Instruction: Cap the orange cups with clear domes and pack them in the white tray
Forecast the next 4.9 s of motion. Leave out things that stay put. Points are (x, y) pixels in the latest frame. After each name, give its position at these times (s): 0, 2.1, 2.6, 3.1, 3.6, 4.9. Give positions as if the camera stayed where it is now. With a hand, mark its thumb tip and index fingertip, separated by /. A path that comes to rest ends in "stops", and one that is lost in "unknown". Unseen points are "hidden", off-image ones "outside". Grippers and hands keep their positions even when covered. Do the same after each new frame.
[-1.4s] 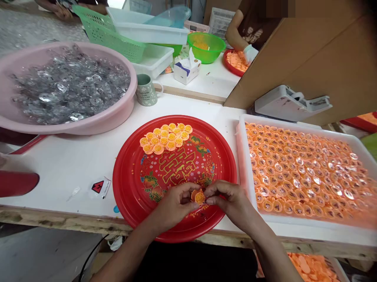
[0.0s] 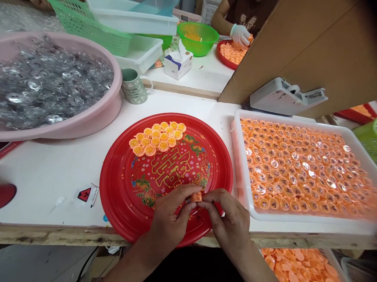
orange cup: (197, 197) outside outside hidden hidden hidden
orange cup: (138, 150) hidden hidden (155, 166) (166, 192) (160, 182)
clear plastic dome: (197, 194) outside outside hidden hidden hidden
right hand: (208, 201)/(203, 205) outside outside (311, 205)/(305, 197) (191, 207)/(184, 207) (165, 218)/(166, 214)

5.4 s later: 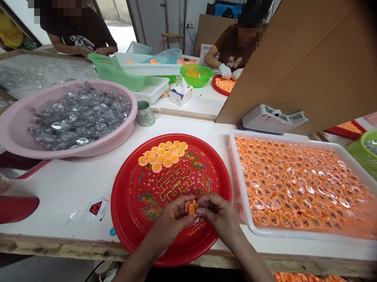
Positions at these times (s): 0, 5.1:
right hand: (195, 209)/(198, 207) (205, 241)/(208, 237)

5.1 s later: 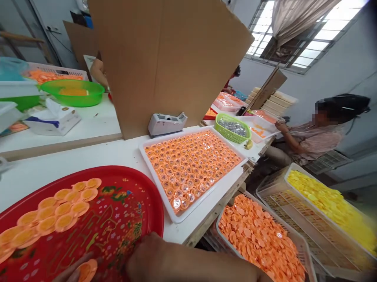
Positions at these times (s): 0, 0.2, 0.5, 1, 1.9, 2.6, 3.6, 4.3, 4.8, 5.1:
orange cup: hidden (88, 270) (95, 271) (105, 254) (106, 261) (111, 256) (108, 258) (102, 262) (116, 241) (145, 158)
clear plastic dome: hidden hidden (117, 259) (109, 251) (107, 258) (112, 254) (109, 256) (102, 261) (116, 240) (144, 156)
right hand: outside outside (119, 256)/(123, 254) (107, 257)/(117, 256) (126, 256)/(107, 270) (127, 253)/(118, 261) (121, 255)/(118, 258) (116, 263)/(111, 256) (119, 254)/(116, 248) (141, 159)/(144, 164)

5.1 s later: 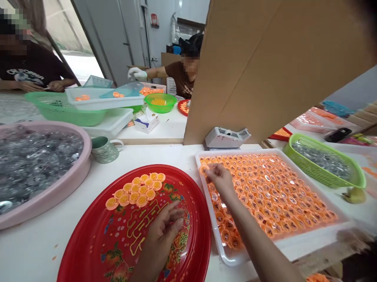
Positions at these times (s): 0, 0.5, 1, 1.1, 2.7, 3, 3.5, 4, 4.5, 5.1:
orange cup: (141, 201) (141, 201) (141, 201) (141, 201) hidden hidden hidden (144, 228) (145, 227) (148, 236)
handful of clear domes: hidden hidden hidden (19, 184) hidden (162, 270) stops
cluster of orange cups: (137, 190) (137, 190) (137, 190) (137, 190) (128, 196) (128, 194) (133, 202) (141, 210) (146, 207) (142, 207)
left hand: (180, 218)/(179, 205) (135, 220)/(141, 223) (33, 187)/(33, 174) (41, 187)/(32, 172) (170, 277)/(181, 251) (128, 212)/(140, 200) (141, 220)/(135, 196) (113, 211)/(123, 196) (123, 223)/(131, 217) (149, 242)/(150, 232)
right hand: (202, 169)/(202, 174) (194, 162)/(194, 164) (155, 210)/(148, 210) (158, 213)/(151, 213) (131, 194)/(132, 183) (132, 193)/(134, 181) (136, 203)/(134, 191) (148, 199)/(144, 190) (179, 224)/(177, 226) (179, 238)/(176, 246)

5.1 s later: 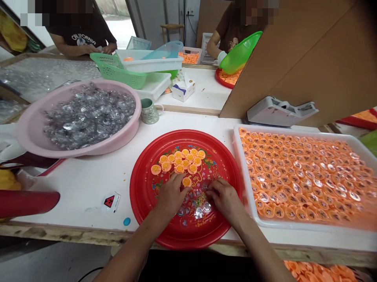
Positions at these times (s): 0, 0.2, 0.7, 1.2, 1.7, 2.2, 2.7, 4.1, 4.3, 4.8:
orange cup: (187, 182) (184, 182) (178, 195) (189, 207) (197, 210) (196, 210) (197, 210) (200, 208) (200, 209) (204, 217)
left hand: (187, 186)/(188, 180) (187, 183)/(187, 181) (183, 198)/(180, 189) (196, 211)/(194, 198) (204, 216)/(202, 203) (202, 215)/(201, 202) (204, 218)/(202, 203) (205, 215)/(203, 202) (205, 217)/(203, 204) (207, 225)/(218, 214)
right hand: (212, 191)/(209, 195) (215, 189)/(212, 191) (213, 209)/(202, 204) (209, 209)/(208, 206) (213, 214)/(216, 208) (211, 210)/(214, 205) (213, 208)/(213, 195) (211, 213)/(210, 204) (211, 211)/(212, 207) (208, 215)/(209, 215)

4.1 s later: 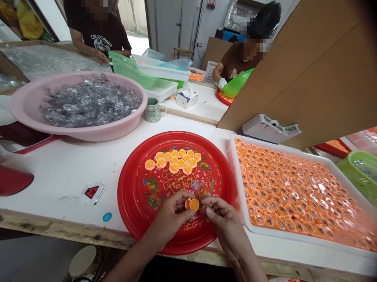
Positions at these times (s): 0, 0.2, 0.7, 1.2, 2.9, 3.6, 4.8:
orange cup: (193, 204) (193, 205) (196, 215) (199, 210) hidden hidden hidden
clear plastic dome: (203, 208) (202, 209) (198, 213) (200, 208) hidden hidden hidden
left hand: (198, 211)/(196, 199) (198, 213)/(197, 201) (199, 222)/(211, 211) (197, 216)/(206, 198) (189, 181)/(192, 183) (187, 174)/(193, 175) (182, 197)/(176, 196)
right hand: (205, 209)/(203, 201) (205, 207)/(206, 205) (200, 214)/(202, 214) (202, 213)/(205, 217) unknown

